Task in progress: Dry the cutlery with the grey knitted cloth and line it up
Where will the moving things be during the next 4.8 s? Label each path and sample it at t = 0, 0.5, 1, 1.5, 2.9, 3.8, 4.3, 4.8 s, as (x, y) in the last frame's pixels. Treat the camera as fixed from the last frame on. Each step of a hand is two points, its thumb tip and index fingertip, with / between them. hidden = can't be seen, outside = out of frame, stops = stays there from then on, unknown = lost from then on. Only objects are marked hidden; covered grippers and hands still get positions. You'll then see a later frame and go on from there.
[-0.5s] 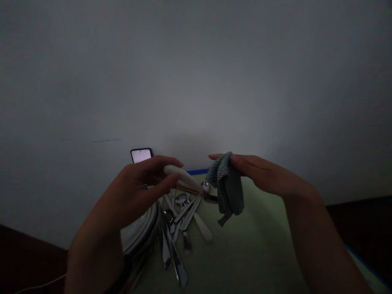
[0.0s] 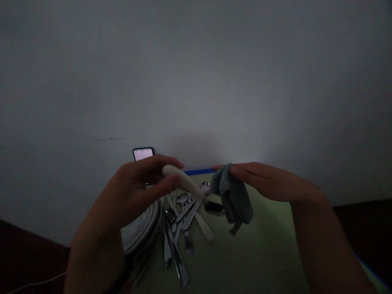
grey knitted cloth: (233, 196) (227, 210) (227, 170) (231, 182) (234, 197) stops
white-handled fork: (195, 190) (200, 177) (203, 183) (194, 183) (197, 188) stops
left hand: (180, 178)/(181, 169) (189, 171)/(188, 163) (201, 183)/(197, 205) (194, 193)/(192, 203) (198, 197)/(197, 195) (201, 199)/(198, 200) stops
right hand: (228, 171)/(210, 171) (215, 192)/(222, 205) (214, 187)/(212, 188) (223, 175)/(212, 168) (213, 184)/(213, 188) (213, 188)/(207, 186) (213, 191)/(208, 189) (212, 191)/(208, 191)

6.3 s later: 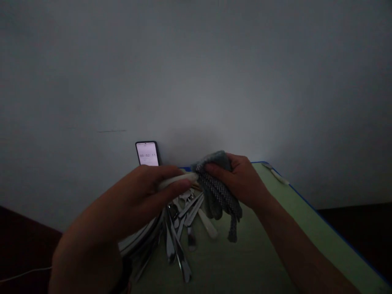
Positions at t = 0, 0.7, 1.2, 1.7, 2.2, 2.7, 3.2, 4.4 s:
grey knitted cloth: (218, 186) (240, 195) (245, 197) (236, 187) (228, 184) (221, 198) (217, 205) (236, 209)
white-handled fork: (190, 177) (203, 180) (204, 185) (204, 177) (189, 188) (198, 192) (200, 184) hidden
left hand: (192, 184)/(191, 192) (203, 189)/(203, 191) (203, 193)/(205, 198) (207, 187)/(202, 200) (195, 174)/(194, 179) (203, 171)/(200, 175) (206, 170)/(202, 170) (210, 178)/(199, 189)
right hand: (206, 168)/(203, 171) (215, 177)/(215, 178) (231, 184)/(213, 176) (222, 173)/(218, 173) (227, 156)/(220, 166) (215, 166)/(211, 178) (211, 192)/(197, 171) (212, 194)/(219, 199)

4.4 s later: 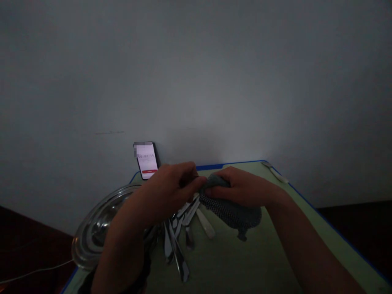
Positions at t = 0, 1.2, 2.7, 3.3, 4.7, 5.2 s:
grey knitted cloth: (230, 209) (239, 212) (244, 211) (238, 212) stops
white-handled fork: hidden hidden (202, 188) (204, 186) (225, 169) (269, 172)
left hand: (204, 178)/(194, 189) (212, 189)/(204, 203) (200, 188)/(194, 201) (206, 192)/(200, 201) (206, 164)/(202, 171) (231, 200)/(236, 190)
right hand: (207, 194)/(214, 198) (215, 197)/(219, 203) (216, 199)/(225, 203) (213, 200)/(219, 205) (242, 175)/(228, 168) (275, 182)/(269, 175)

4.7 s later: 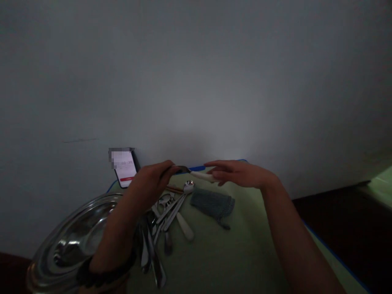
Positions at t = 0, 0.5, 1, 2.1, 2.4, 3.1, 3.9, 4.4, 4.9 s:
white-handled fork: (196, 173) (245, 171) (244, 168) (247, 174) stops
white-handled fork: (180, 218) (180, 218) (180, 218) (180, 218) (180, 218) (180, 218) (180, 218) (176, 210) (180, 199)
steel spoon: (179, 203) (179, 203) (179, 203) (179, 203) (179, 203) (179, 203) (179, 203) (190, 204) (184, 195)
left hand: (178, 170)/(176, 177) (209, 202)/(214, 192) (211, 207)/(216, 199) (197, 194)/(200, 188) (177, 190)/(178, 191) (168, 202)/(174, 195) (191, 223)/(185, 221) (183, 220)/(182, 214) (182, 202)/(181, 198)
right hand: (211, 177)/(202, 171) (250, 180)/(245, 174) (248, 174)/(245, 170) (221, 180)/(217, 177) (200, 196)/(197, 194) (196, 213)/(192, 201) (200, 210)/(201, 198) (205, 207)/(206, 195) (201, 195)/(201, 188)

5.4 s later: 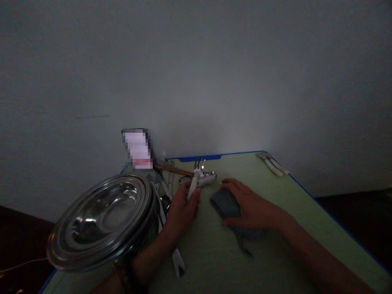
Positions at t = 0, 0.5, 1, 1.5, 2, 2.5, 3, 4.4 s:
grey knitted cloth: (236, 212) (237, 181) (228, 172) (235, 190) (239, 196) (229, 151) (222, 185) (230, 184)
white-handled fork: (195, 180) (194, 177) (191, 179) (194, 176) (197, 178) (205, 183) (201, 199) (208, 198)
left hand: (200, 189)/(198, 185) (199, 190)/(199, 185) (197, 189)/(195, 186) (199, 189)/(198, 187) (201, 191)/(201, 188) (205, 196)/(207, 195) (207, 199)/(211, 193) (205, 206)/(208, 203)
right hand: (224, 224)/(220, 190) (222, 167)/(217, 170) (217, 155)/(211, 156) (224, 173)/(218, 169) (226, 188)/(225, 181) (222, 153)/(221, 149) (214, 189)/(211, 168) (229, 178)/(217, 178)

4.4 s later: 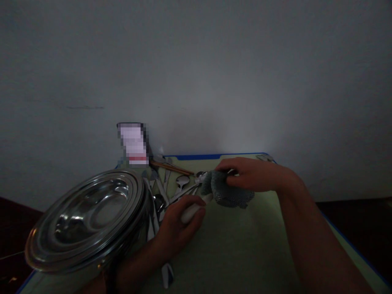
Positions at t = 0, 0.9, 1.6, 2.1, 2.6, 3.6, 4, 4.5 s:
grey knitted cloth: (227, 189) (238, 189) (226, 189) (222, 185) (233, 191) (227, 136) (215, 140) (211, 144)
white-handled fork: (203, 202) (203, 197) (206, 198) (206, 197) (209, 198) (212, 126) (210, 146) (196, 156)
left hand: (200, 209)/(203, 207) (199, 211)/(204, 207) (201, 215)/(210, 213) (202, 212)/(211, 211) (202, 214)/(211, 212) (196, 139)/(211, 142) (206, 175)/(214, 167) (189, 170)/(187, 177)
right hand: (227, 181)/(214, 180) (223, 180)/(216, 180) (218, 181)/(211, 182) (213, 181)/(209, 177) (219, 197)/(212, 192) (246, 113)/(223, 116) (230, 115)/(206, 122) (208, 138)/(206, 135)

